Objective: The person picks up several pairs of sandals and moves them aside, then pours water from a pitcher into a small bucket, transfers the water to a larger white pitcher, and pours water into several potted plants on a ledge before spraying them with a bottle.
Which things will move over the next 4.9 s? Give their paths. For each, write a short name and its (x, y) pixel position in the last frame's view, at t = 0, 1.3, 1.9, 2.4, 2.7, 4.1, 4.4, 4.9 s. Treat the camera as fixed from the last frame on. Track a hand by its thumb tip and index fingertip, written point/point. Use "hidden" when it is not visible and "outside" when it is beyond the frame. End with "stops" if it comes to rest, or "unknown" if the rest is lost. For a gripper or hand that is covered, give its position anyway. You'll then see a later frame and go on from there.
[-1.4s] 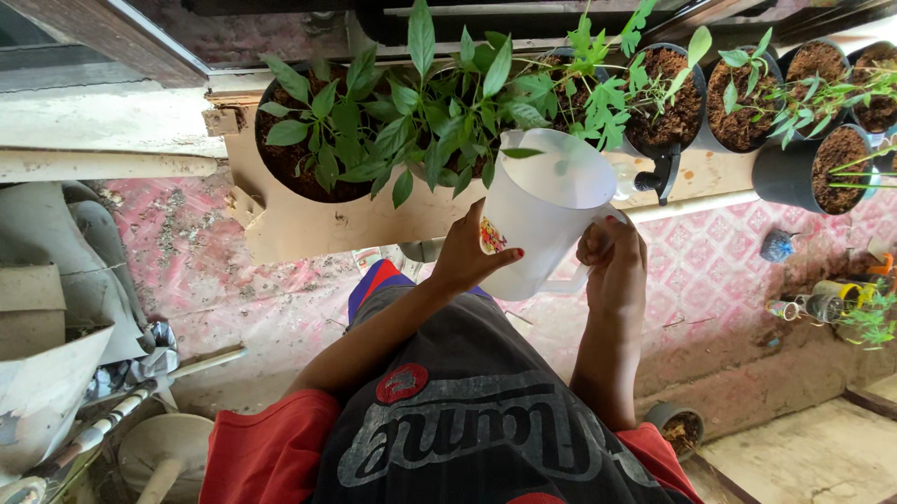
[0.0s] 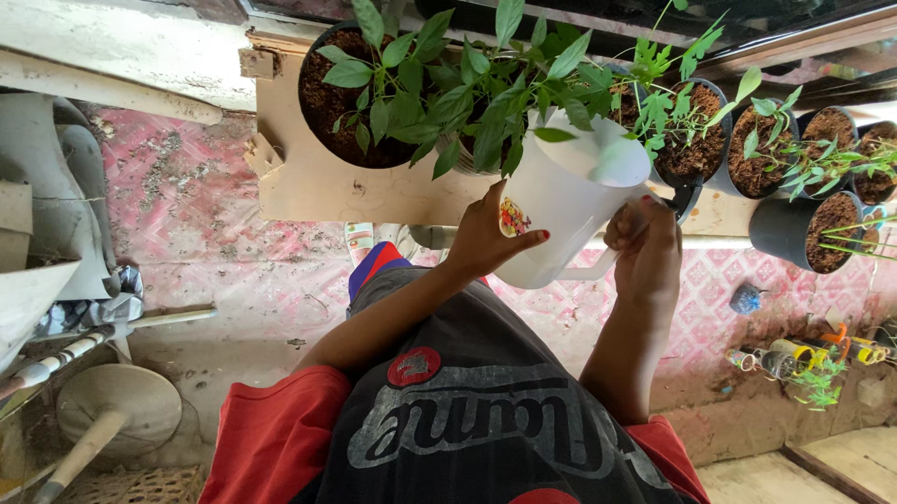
translucent white plastic pitcher: (568, 199) (595, 223) (561, 220) (541, 208) (554, 212) (543, 229) (503, 232) (464, 213)
left hand: (549, 237)/(517, 177) (586, 277)/(531, 215) (553, 253)/(526, 208) (529, 235)/(508, 196) (537, 235)/(521, 192) (517, 276)/(508, 201) (477, 276)/(463, 196) (445, 267)/(420, 179)
right hand: (649, 202)/(636, 227) (686, 230)/(669, 243) (627, 209)/(624, 229) (610, 200)/(600, 220) (622, 201)/(613, 218) (610, 267)/(594, 263) (571, 270)/(556, 249) (538, 238)/(523, 224)

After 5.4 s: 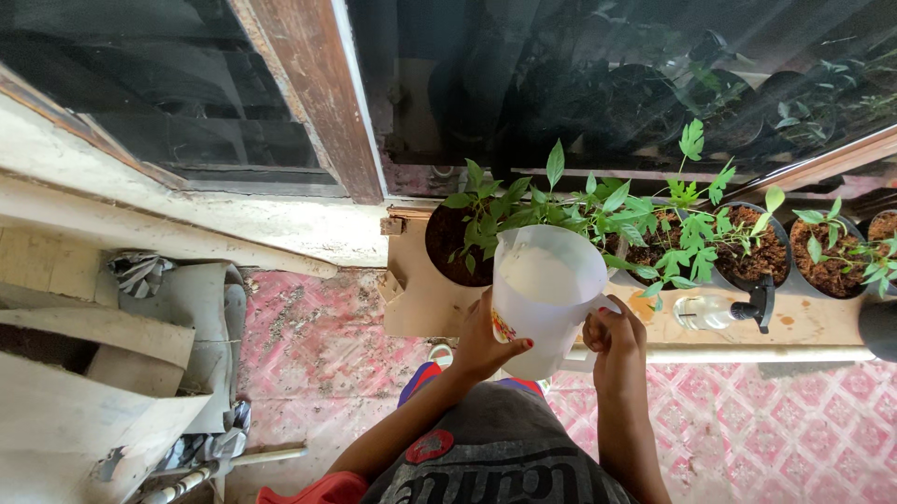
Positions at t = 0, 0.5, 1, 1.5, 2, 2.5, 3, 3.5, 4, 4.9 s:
translucent white plastic pitcher: (544, 298) (545, 295) (544, 290) (544, 290) (545, 293) (551, 297) (547, 297) (587, 299) (605, 329) (546, 314)
left hand: (536, 341)/(506, 282) (541, 341)/(518, 291) (540, 337)/(519, 293) (542, 335)/(524, 295) (546, 339)/(525, 295) (552, 342)/(529, 301) (547, 340)/(525, 300) (574, 364)/(532, 290) (577, 384)/(545, 299) (546, 362)/(497, 304)
right hand: (607, 311)/(595, 311) (605, 305)/(601, 319) (593, 294)/(591, 307) (593, 289)/(592, 304) (594, 291)/(594, 305) (600, 294)/(600, 309) (596, 293)/(593, 305) (664, 334)/(647, 331) (698, 374)/(671, 381) (626, 314)/(587, 313)

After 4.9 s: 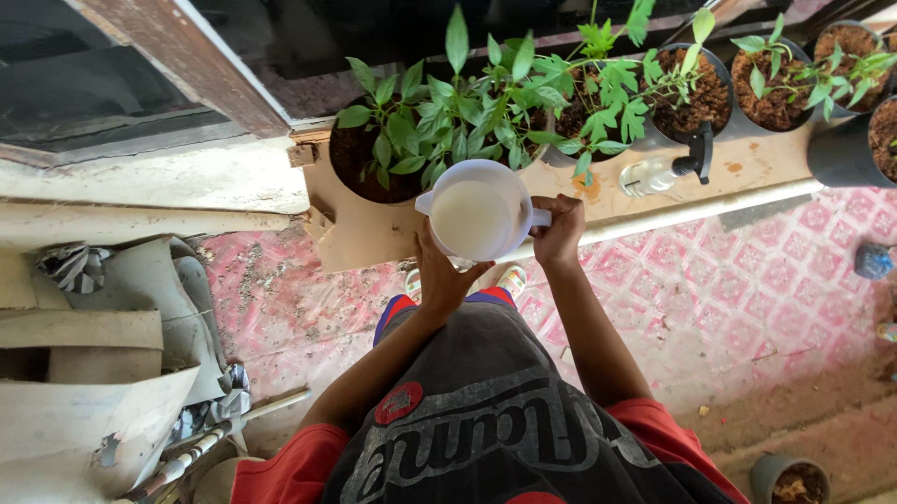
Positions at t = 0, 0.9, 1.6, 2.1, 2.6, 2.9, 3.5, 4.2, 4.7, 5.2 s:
translucent white plastic pitcher: (476, 214) (560, 204) (565, 193) (567, 189) (572, 188) stops
clear spray bottle with black trigger: (662, 171) (662, 171) (662, 171) (662, 171) (662, 171) (662, 171) (662, 171) (662, 171) (656, 166) (641, 175)
left hand: (491, 264)/(428, 216) (573, 247)/(509, 211) (574, 230)/(522, 198) (575, 230)/(523, 197) (570, 241)/(517, 203) (552, 245)/(506, 210) (530, 249)/(522, 254) (568, 275)/(569, 263) (617, 252)/(610, 212) (632, 203)/(615, 158)
right hand: (565, 197)/(526, 205) (619, 176)/(601, 200) (616, 163)/(594, 185) (617, 163)/(592, 184) (619, 164)/(597, 179) (640, 168)/(618, 169) (710, 181)/(711, 185) (647, 197)/(674, 172) (635, 176)/(655, 162) (635, 183)/(650, 154)

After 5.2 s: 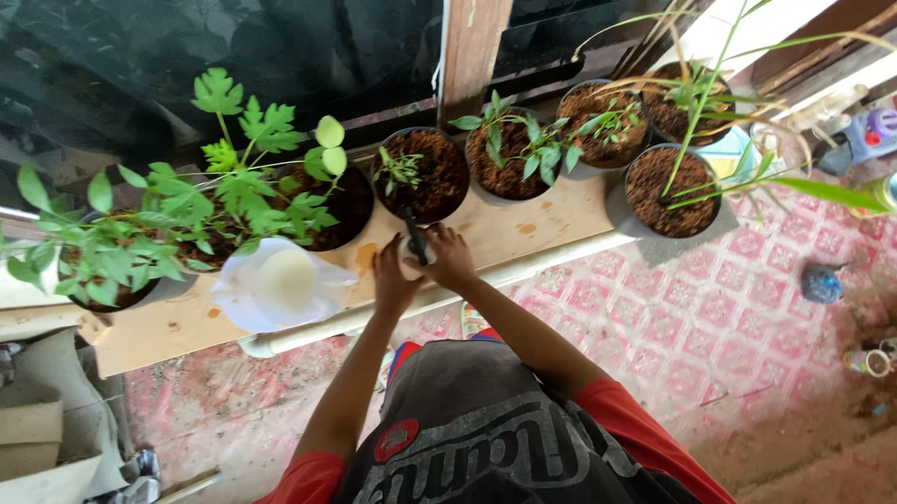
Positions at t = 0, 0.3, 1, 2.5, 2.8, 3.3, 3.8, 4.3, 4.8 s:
clear spray bottle with black trigger: (415, 252) (432, 256) (521, 247) (581, 262) (603, 280) (625, 288) (625, 276) (649, 243) (750, 189)
left hand: (430, 276)/(397, 235) (441, 278)/(415, 245) (464, 337)/(456, 312) (546, 324)/(538, 254) (578, 326)/(569, 272) (602, 344)/(586, 294) (609, 335)/(582, 285) (640, 306)/(614, 244) (705, 296)/(685, 227)
right hand: (408, 261)/(420, 231) (424, 270)/(430, 240) (496, 259)/(504, 236) (581, 244)/(591, 238) (605, 256)/(636, 243) (627, 258)/(647, 249) (623, 246)/(643, 234) (637, 204)/(663, 187) (711, 134)/(721, 122)

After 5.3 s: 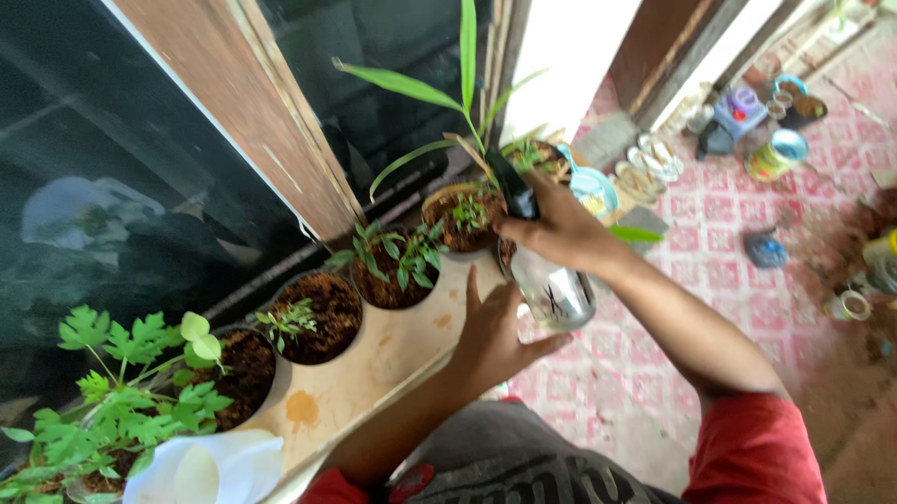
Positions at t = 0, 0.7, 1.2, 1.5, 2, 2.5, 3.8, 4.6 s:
clear spray bottle with black trigger: (542, 260) (549, 283) (573, 357) (592, 366) (639, 255) (623, 256) (624, 294) (517, 324)
left hand: (570, 339)/(536, 277) (565, 359)/(545, 289) (567, 420)/(562, 392) (587, 431)/(577, 383) (646, 340)/(629, 295) (639, 324)/(616, 287) (617, 346)/(592, 288) (532, 374)/(515, 342)
right hand: (501, 224)/(508, 175) (514, 257)/(523, 215) (544, 321)/(561, 313) (568, 326)/(580, 317) (637, 227)/(601, 218) (600, 219)/(593, 219) (623, 273)/(651, 241) (497, 296)/(504, 289)

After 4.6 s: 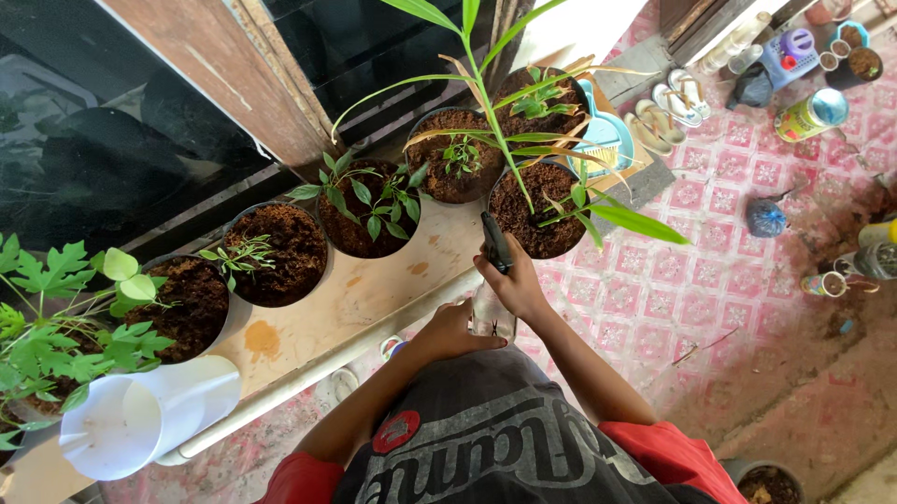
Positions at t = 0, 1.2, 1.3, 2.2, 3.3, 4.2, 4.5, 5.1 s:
clear spray bottle with black trigger: (495, 291) (491, 288) (488, 289) (437, 321) (409, 331) (377, 344) (362, 354) (350, 361)
left hand: (501, 346)/(490, 306) (495, 338)/(466, 295) (490, 339)/(464, 301) (452, 371)/(444, 331) (427, 384)/(426, 365) (403, 387)/(403, 367) (387, 395)/(382, 392) (374, 411)/(363, 398)
right hand: (478, 261)/(487, 253) (478, 254)/(483, 245) (478, 256)/(482, 244) (405, 299)/(410, 279) (366, 299)/(379, 286) (326, 337)/(332, 314) (310, 343)/(319, 320) (304, 344)/(316, 329)

